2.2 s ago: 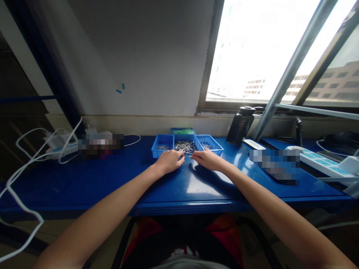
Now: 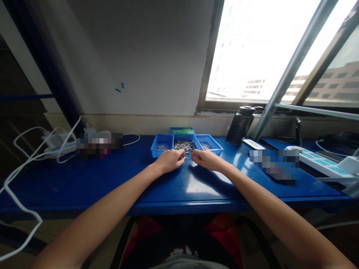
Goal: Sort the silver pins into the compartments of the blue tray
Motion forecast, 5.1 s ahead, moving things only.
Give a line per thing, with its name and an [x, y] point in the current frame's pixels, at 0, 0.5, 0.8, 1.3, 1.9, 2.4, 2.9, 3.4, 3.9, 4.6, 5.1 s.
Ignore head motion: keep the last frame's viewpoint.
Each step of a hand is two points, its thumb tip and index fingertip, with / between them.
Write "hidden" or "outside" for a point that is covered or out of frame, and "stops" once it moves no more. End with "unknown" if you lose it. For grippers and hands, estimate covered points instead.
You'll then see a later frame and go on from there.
silver pin: [188, 153] [187, 155] [188, 155] [188, 155] [199, 146] hidden hidden hidden hidden hidden hidden
right hand: [193, 159]/[192, 159] [193, 156]/[192, 160] [193, 155]/[192, 160] [193, 157]/[191, 156] [199, 147]/[198, 147] [192, 157]/[193, 158] [190, 161]/[189, 162] [190, 157]/[189, 160] [189, 159]/[187, 160] [193, 158]/[192, 162] [188, 159]/[192, 166]

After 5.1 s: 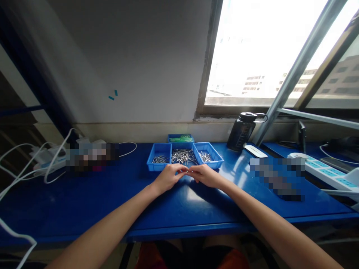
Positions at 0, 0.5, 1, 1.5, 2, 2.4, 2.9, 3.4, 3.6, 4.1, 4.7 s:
silver pin: [188, 171] [186, 172] [187, 168] [186, 171] [186, 170] [201, 153] hidden hidden hidden hidden hidden
left hand: [187, 172]/[190, 172] [185, 173]/[183, 173] [184, 169]/[182, 172] [184, 173]/[182, 174] [183, 169]/[179, 170] [183, 172]/[180, 168] [182, 174]/[179, 170] stops
right hand: [188, 173]/[192, 179] [190, 173]/[188, 174] [193, 168]/[192, 171] [192, 172]/[189, 174] [193, 171]/[190, 173] [203, 155]/[203, 155] [193, 167]/[190, 166] [191, 172]/[186, 168] [191, 172]/[187, 167] [190, 173]/[185, 167] [189, 174]/[185, 165]

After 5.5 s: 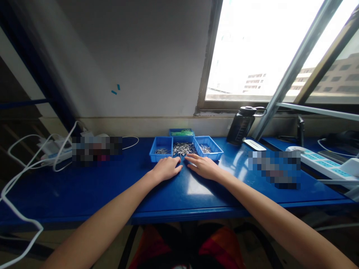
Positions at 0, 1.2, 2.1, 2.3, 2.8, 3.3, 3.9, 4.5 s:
right hand: [189, 165]/[184, 158] [190, 165]/[190, 167] [192, 167]/[188, 168] [192, 167]/[187, 168] [191, 168]/[187, 168] [189, 171]/[187, 167] [192, 165]/[191, 166] [192, 163]/[191, 165]

